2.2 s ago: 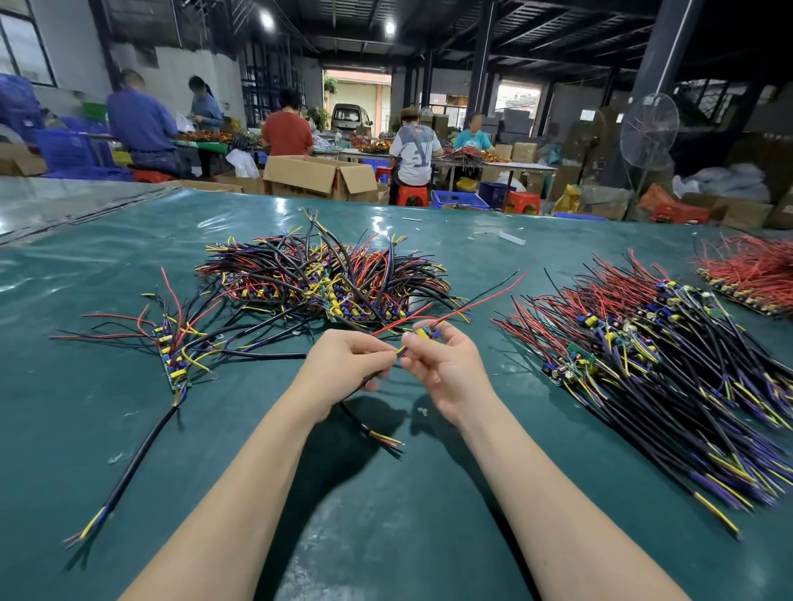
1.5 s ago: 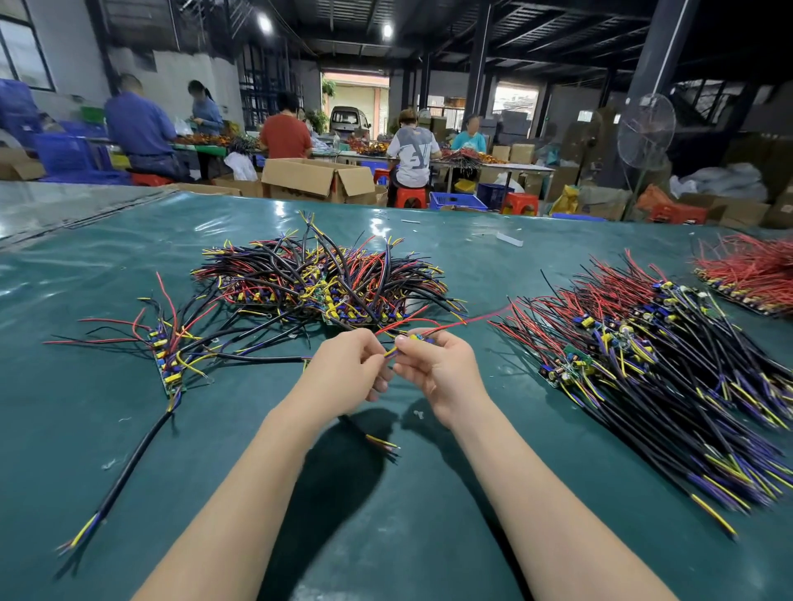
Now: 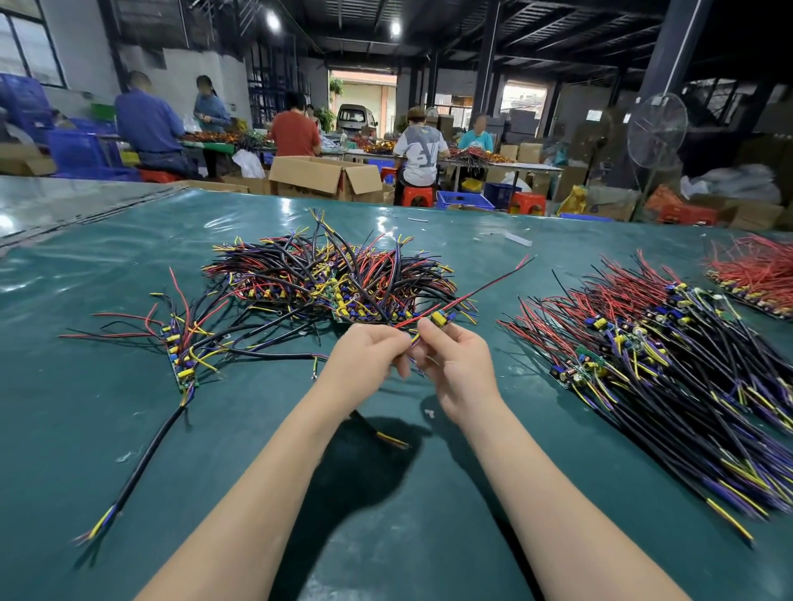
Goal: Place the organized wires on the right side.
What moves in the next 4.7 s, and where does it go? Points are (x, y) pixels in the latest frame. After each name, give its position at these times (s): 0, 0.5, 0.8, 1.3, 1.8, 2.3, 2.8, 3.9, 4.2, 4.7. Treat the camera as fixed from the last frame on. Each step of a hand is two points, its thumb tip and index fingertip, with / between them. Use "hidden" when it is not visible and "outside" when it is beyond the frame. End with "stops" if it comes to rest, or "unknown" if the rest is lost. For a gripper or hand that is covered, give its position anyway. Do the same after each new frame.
wire assembly with small circuit board: (432, 322) (428, 313) (437, 313) (443, 305) (462, 303) (486, 318) (488, 295) (513, 294) (522, 312) (543, 329)
left hand: (411, 334)/(417, 364) (401, 328)/(415, 344) (414, 330)/(424, 355) (411, 336)/(417, 359) (410, 358)/(419, 376) (410, 353)/(406, 382) (419, 362)/(395, 381) (395, 350)/(397, 379) (394, 348)/(393, 371) (402, 372)/(409, 393)
right hand: (414, 322)/(423, 337) (400, 323)/(402, 320) (412, 321)/(416, 327) (423, 310)/(423, 325) (444, 306)/(441, 319) (469, 314)/(468, 325) (467, 296)/(465, 309) (493, 292)/(496, 301) (504, 306)/(502, 314) (526, 322)/(520, 330)

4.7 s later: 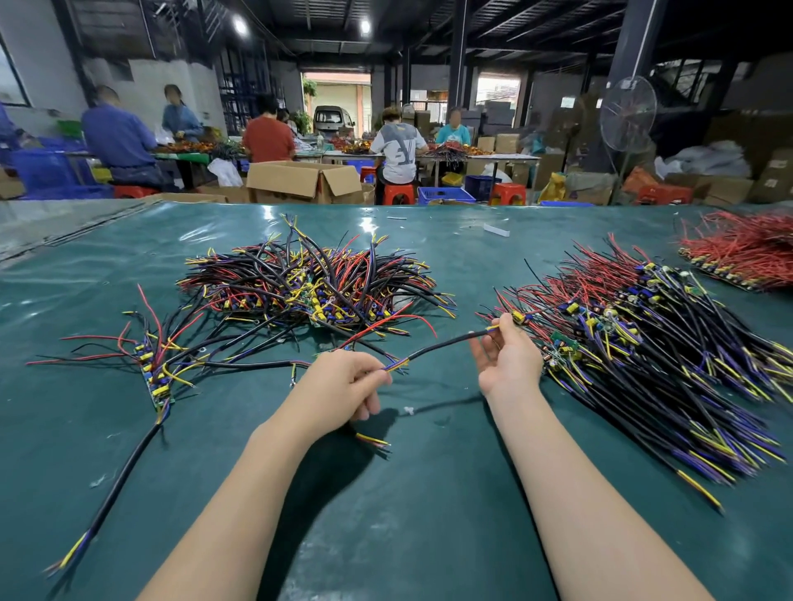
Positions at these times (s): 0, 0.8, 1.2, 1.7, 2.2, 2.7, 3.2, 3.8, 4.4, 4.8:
wire assembly with small circuit board: (514, 318) (477, 312) (495, 313) (434, 308) (424, 317) (456, 309) (471, 312) (443, 291) (336, 364) (351, 362)
left hand: (379, 372)/(387, 392) (409, 395)/(417, 390) (388, 366)/(398, 378) (384, 341)/(404, 377) (402, 338)/(391, 378) (404, 348)/(403, 399) (422, 373)/(404, 412) (416, 378)/(414, 412) (279, 305)/(289, 313) (233, 310)/(249, 326)
right hand: (500, 312)/(494, 321) (460, 312)/(457, 322) (477, 307)/(475, 314) (416, 312)/(415, 324) (406, 321)/(405, 334) (438, 310)/(435, 321) (454, 311)/(450, 323) (434, 298)/(434, 312) (344, 376)/(357, 391) (367, 367)/(377, 374)

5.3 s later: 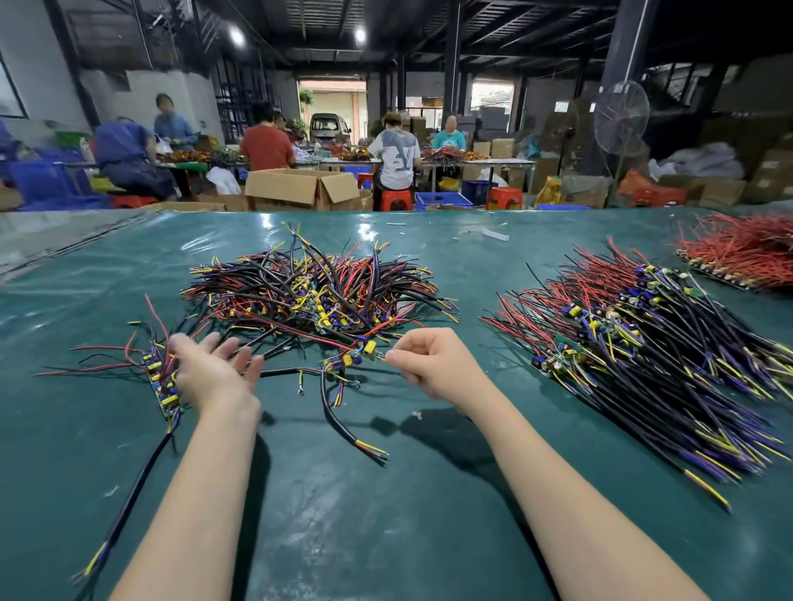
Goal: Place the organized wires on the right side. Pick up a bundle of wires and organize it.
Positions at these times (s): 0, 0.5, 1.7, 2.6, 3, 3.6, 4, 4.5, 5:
wire assembly with small circuit board: (367, 348) (361, 350) (551, 348) stops
wire assembly with circuit board and curved black cable: (349, 359) (349, 359) (349, 359) (402, 378) (394, 367) (417, 345) (385, 362) (383, 370) (399, 357)
wire assembly with circuit board and black cable: (332, 364) (332, 364) (329, 368) (371, 382) (371, 371) (356, 350) (319, 366) (316, 376) (316, 376)
left hand: (182, 335)/(223, 331) (360, 327)/(360, 338) (336, 371)/(326, 356) (396, 383)/(394, 380) (393, 378)/(388, 375) (367, 355)/(369, 355) (327, 362)/(286, 343) (396, 374)/(398, 381) (400, 366)/(406, 370)
right hand: (383, 352)/(394, 363) (367, 354)/(367, 337) (443, 365)/(424, 363) (421, 362)/(406, 360) (398, 374)/(392, 365) (410, 344)/(413, 334) (389, 359)/(389, 352) (377, 358)/(380, 353) (392, 343)/(390, 332)

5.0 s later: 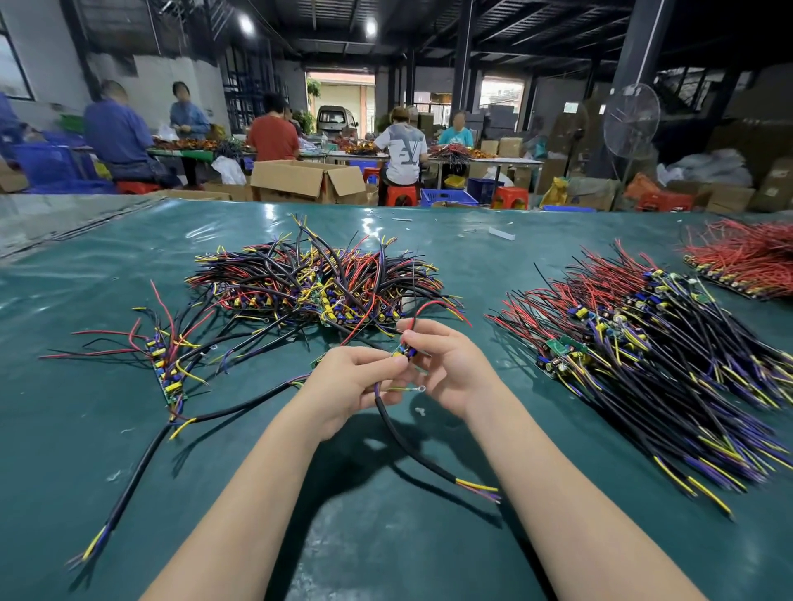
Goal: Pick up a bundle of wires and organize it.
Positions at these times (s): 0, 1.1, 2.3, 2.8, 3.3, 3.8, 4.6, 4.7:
wire assembly with circuit board and curved black cable: (404, 352) (387, 367) (389, 366) (390, 371) (392, 383) stops
left hand: (405, 362)/(411, 365) (394, 346)/(407, 359) (393, 344)/(402, 355) (398, 343)/(409, 353) (401, 361)/(411, 371) (412, 369)/(419, 379) (412, 363)/(418, 370) (408, 363)/(414, 370)
right hand: (397, 338)/(396, 326) (402, 334)/(393, 335) (403, 333)/(409, 341) (395, 335)/(388, 331) (412, 341)/(405, 350) (419, 340)/(416, 332) (429, 328)/(433, 337) (404, 347)/(410, 350)

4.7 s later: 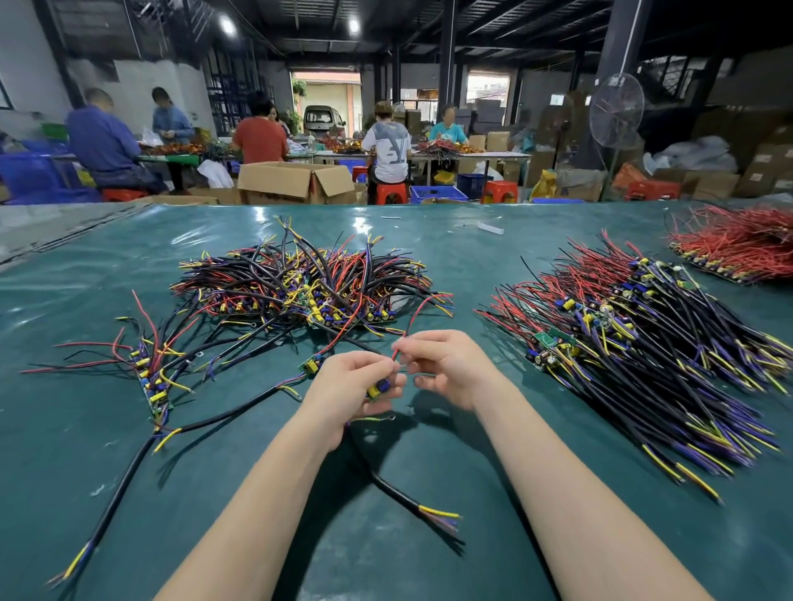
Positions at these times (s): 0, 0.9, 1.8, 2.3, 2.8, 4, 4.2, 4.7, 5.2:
wire assembly with circuit board and curved black cable: (378, 388) (406, 405) (381, 390) (378, 369) (361, 372) (390, 363) (398, 362) (413, 384) (376, 373)
left hand: (396, 362)/(402, 369) (428, 385)/(427, 393) (395, 366)/(403, 372) (394, 373)/(381, 364) (384, 370)/(376, 359) (403, 354)/(406, 349) (412, 352)/(413, 349) (425, 376)/(425, 376) (390, 357)/(385, 362)
right hand: (391, 346)/(397, 350) (450, 330)/(449, 326) (397, 344)/(397, 342) (382, 358)/(385, 356) (453, 322)/(460, 322) (402, 331)/(412, 328) (425, 327)/(436, 324) (478, 316)/(486, 318) (468, 315)/(469, 318)

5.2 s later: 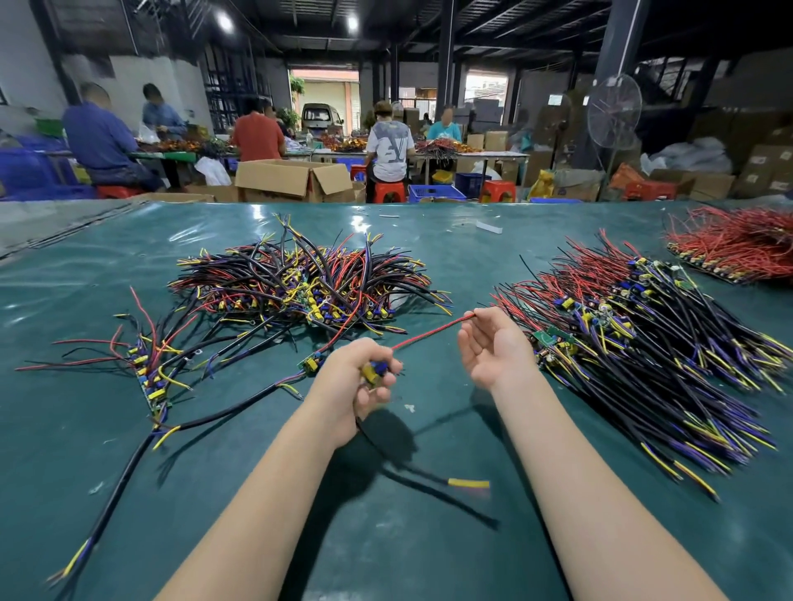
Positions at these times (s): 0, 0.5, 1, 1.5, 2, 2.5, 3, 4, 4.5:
wire assembly with circuit board and curved black cable: (375, 371) (338, 374) (344, 364) (373, 322) (346, 330) (278, 320) (259, 331) (270, 335) (348, 334)
left hand: (389, 355)/(385, 359) (363, 384)/(365, 374) (353, 359)/(344, 347) (373, 325)/(384, 361) (353, 319)/(358, 335) (281, 307)/(284, 316) (261, 315)/(259, 326) (269, 315)/(279, 330) (348, 308)/(352, 327)
right hand: (467, 313)/(468, 316) (441, 331)/(448, 315) (353, 370)/(360, 387) (385, 329)/(383, 341) (354, 346)/(351, 362) (324, 379)/(336, 392) (333, 381)/(341, 388) (339, 441)/(354, 439) (348, 349)/(348, 363)

